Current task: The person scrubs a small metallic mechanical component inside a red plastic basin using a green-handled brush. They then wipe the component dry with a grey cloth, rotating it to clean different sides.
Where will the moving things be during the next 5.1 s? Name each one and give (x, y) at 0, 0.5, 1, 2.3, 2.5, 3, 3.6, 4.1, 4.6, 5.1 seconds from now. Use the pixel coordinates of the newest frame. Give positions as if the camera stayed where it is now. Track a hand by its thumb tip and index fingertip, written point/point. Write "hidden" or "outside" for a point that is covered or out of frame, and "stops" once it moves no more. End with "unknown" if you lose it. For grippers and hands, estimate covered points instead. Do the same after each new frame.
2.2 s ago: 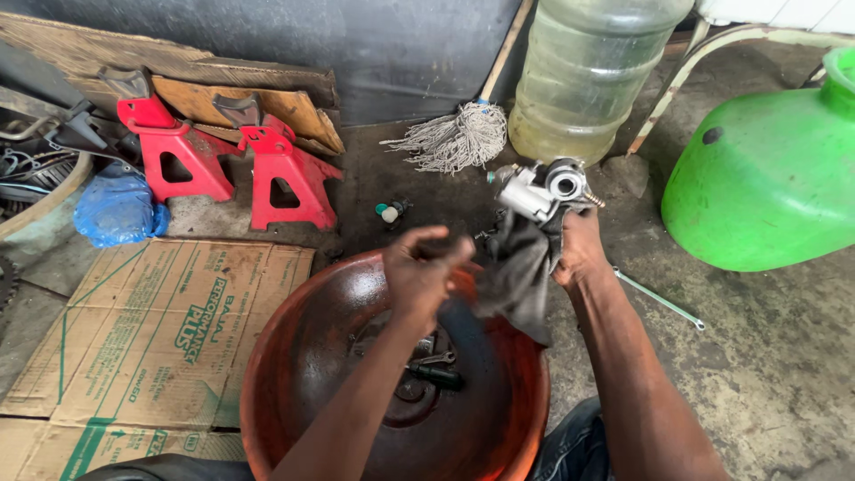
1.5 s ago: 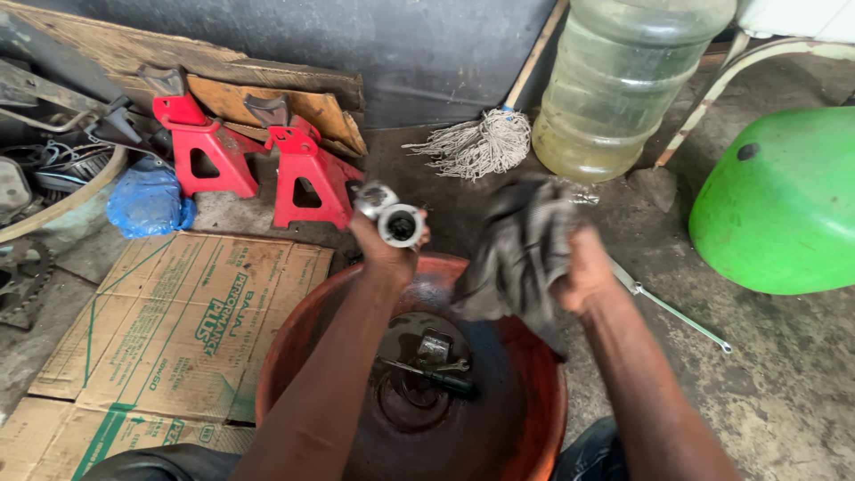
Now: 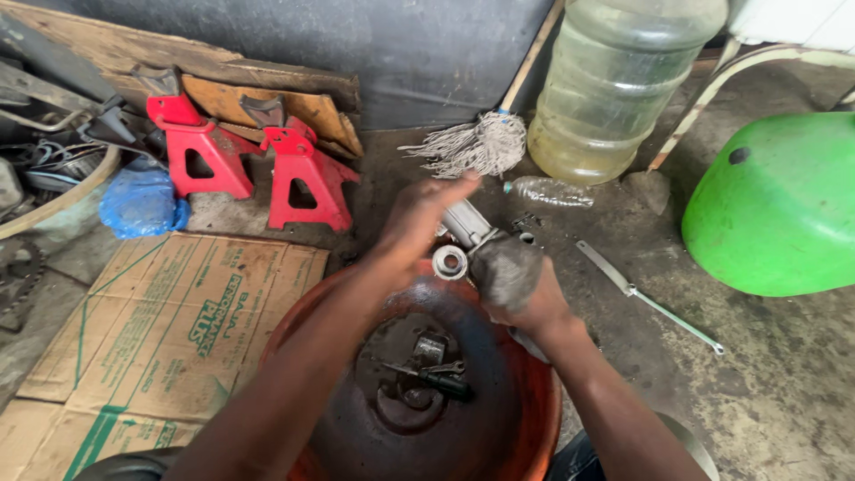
silver metal carburetor part: (464, 238) (453, 214) (388, 226) (438, 246) (397, 240) (420, 254) (431, 250) (423, 244) (431, 251) (394, 256)
grey cloth: (508, 273) (499, 276) (552, 265) (517, 259) (534, 243) (469, 263) (480, 263) (477, 280) (481, 286) (520, 249)
left hand: (471, 180)/(459, 198) (472, 207)/(464, 200) (373, 183)/(376, 190) (424, 207)/(433, 216) (390, 203)/(402, 210) (420, 207)/(419, 215) (444, 233)/(446, 238) (441, 235)/(431, 235) (429, 228)/(427, 222) (374, 219)/(393, 217)
right hand: (479, 282)/(475, 268) (468, 326)/(458, 308) (557, 286)/(529, 252) (482, 270)/(495, 244) (540, 259)/(526, 246) (465, 293)/(452, 266) (477, 321)/(483, 329) (466, 321)/(462, 301) (449, 336)/(435, 283) (550, 260)/(550, 241)

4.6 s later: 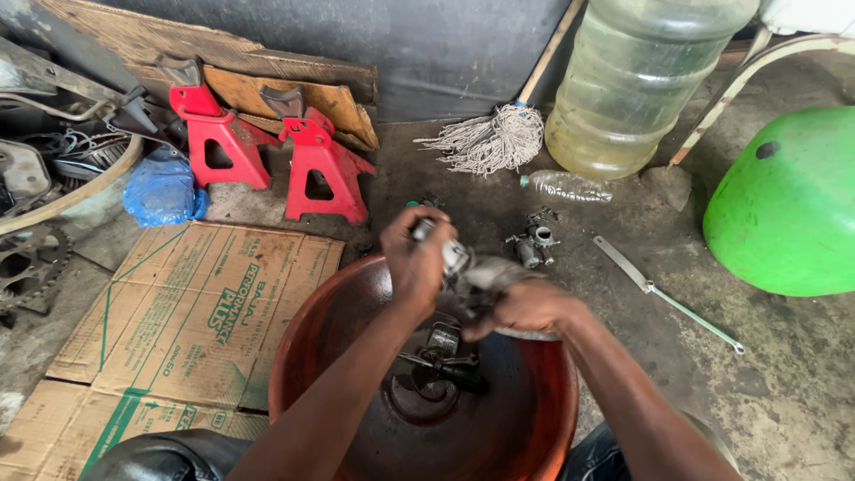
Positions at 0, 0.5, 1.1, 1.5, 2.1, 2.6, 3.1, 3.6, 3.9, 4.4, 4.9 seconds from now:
silver metal carburetor part: (448, 250) (410, 254) (436, 285) (487, 299) (483, 297) (457, 241) (445, 242) (464, 227) (460, 231) (475, 224) (497, 228)
grey cloth: (497, 286) (535, 250) (553, 242) (539, 237) (568, 240) (521, 264) (491, 266) (510, 280) (494, 290) (520, 299) (528, 276)
left hand: (446, 227)/(444, 220) (391, 216)/(410, 215) (437, 228)/(453, 244) (489, 236)/(507, 262) (483, 241)/(487, 267) (442, 205)/(443, 210) (459, 215)/(451, 221) (484, 214)/(465, 218) (486, 222)/(471, 224) (494, 204)/(485, 179) (492, 189)/(513, 185)
right hand: (464, 335)/(450, 282) (566, 261)/(567, 242) (579, 259)/(577, 250) (546, 264)/(541, 249) (599, 195)/(579, 202) (485, 317)/(491, 295) (470, 326)/(464, 297) (495, 339)/(479, 315) (495, 348)/(480, 312) (577, 295)/(515, 240) (579, 304)/(533, 238)

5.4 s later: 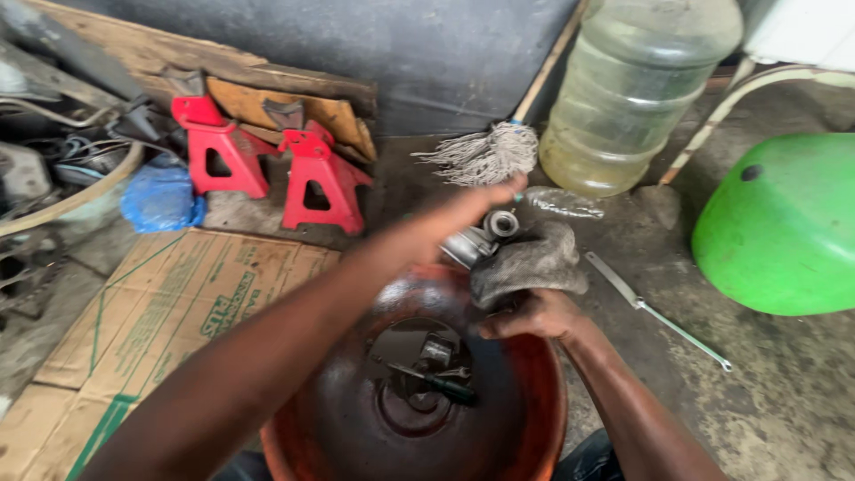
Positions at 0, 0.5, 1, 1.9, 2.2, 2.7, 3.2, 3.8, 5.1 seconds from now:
silver metal carburetor part: (481, 238) (507, 220) (402, 194) (458, 246) (485, 222) (443, 199) (449, 245) (453, 239) (468, 279)
grey cloth: (526, 267) (535, 276) (538, 265) (495, 303) (501, 293) (534, 292) (556, 252) (500, 258) (543, 258)
left hand: (522, 184)/(488, 197) (492, 173)/(509, 180) (379, 141)/(402, 159) (456, 206)/(448, 221) (481, 183)/(463, 193) (429, 164)/(458, 179) (443, 208)/(482, 225) (453, 196)/(468, 221) (438, 222)/(460, 222)
right hand: (497, 331)/(481, 286) (568, 289)/(522, 241) (613, 250)/(587, 214) (472, 334)/(433, 311) (460, 313)/(450, 286) (611, 233)/(599, 195) (566, 286)/(550, 208) (506, 260)/(497, 231) (547, 244)/(533, 229)

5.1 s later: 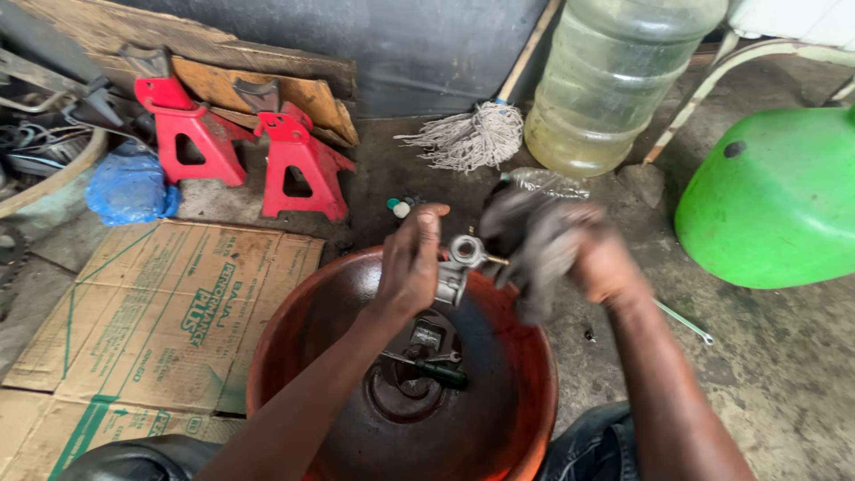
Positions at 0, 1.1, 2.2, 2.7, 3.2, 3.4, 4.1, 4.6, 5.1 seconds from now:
silver metal carburetor part: (457, 267) (459, 271) (453, 268) (447, 275) (440, 282) (442, 295) (454, 297) (463, 298) (465, 311)
grey cloth: (532, 243) (488, 298) (471, 324) (464, 332) (463, 325) (471, 327) (478, 339) (488, 318) (468, 344)
left hand: (425, 210)/(447, 209) (437, 231)/(431, 215) (459, 259)/(454, 232) (450, 243)/(445, 218) (427, 252)/(432, 227) (448, 267)/(449, 237) (483, 306)/(493, 271) (464, 268)/(464, 235) (490, 265)/(495, 228)
right hand: (536, 229)/(522, 214) (503, 253)/(485, 236) (451, 287)/(435, 258) (445, 263)/(438, 248) (496, 242)/(474, 228) (466, 274)/(448, 259) (467, 251)/(464, 242) (472, 270)/(456, 253) (463, 271)/(453, 258)

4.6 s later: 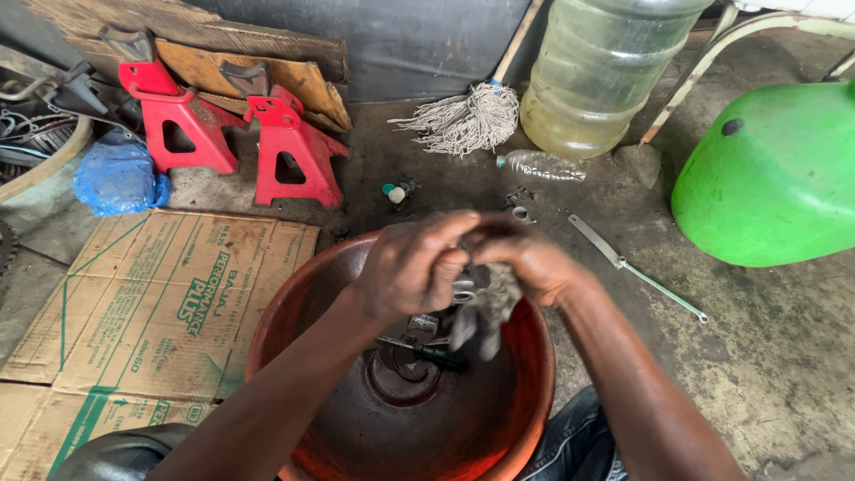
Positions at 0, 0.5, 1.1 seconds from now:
silver metal carburetor part: (462, 283) (465, 296) (483, 284)
grey cloth: (486, 305) (466, 331) (488, 331)
left hand: (462, 253)/(462, 219) (489, 250)/(494, 212) (503, 239)/(504, 199)
right hand: (470, 256)/(454, 239) (461, 258)/(450, 245) (501, 237)/(505, 224)

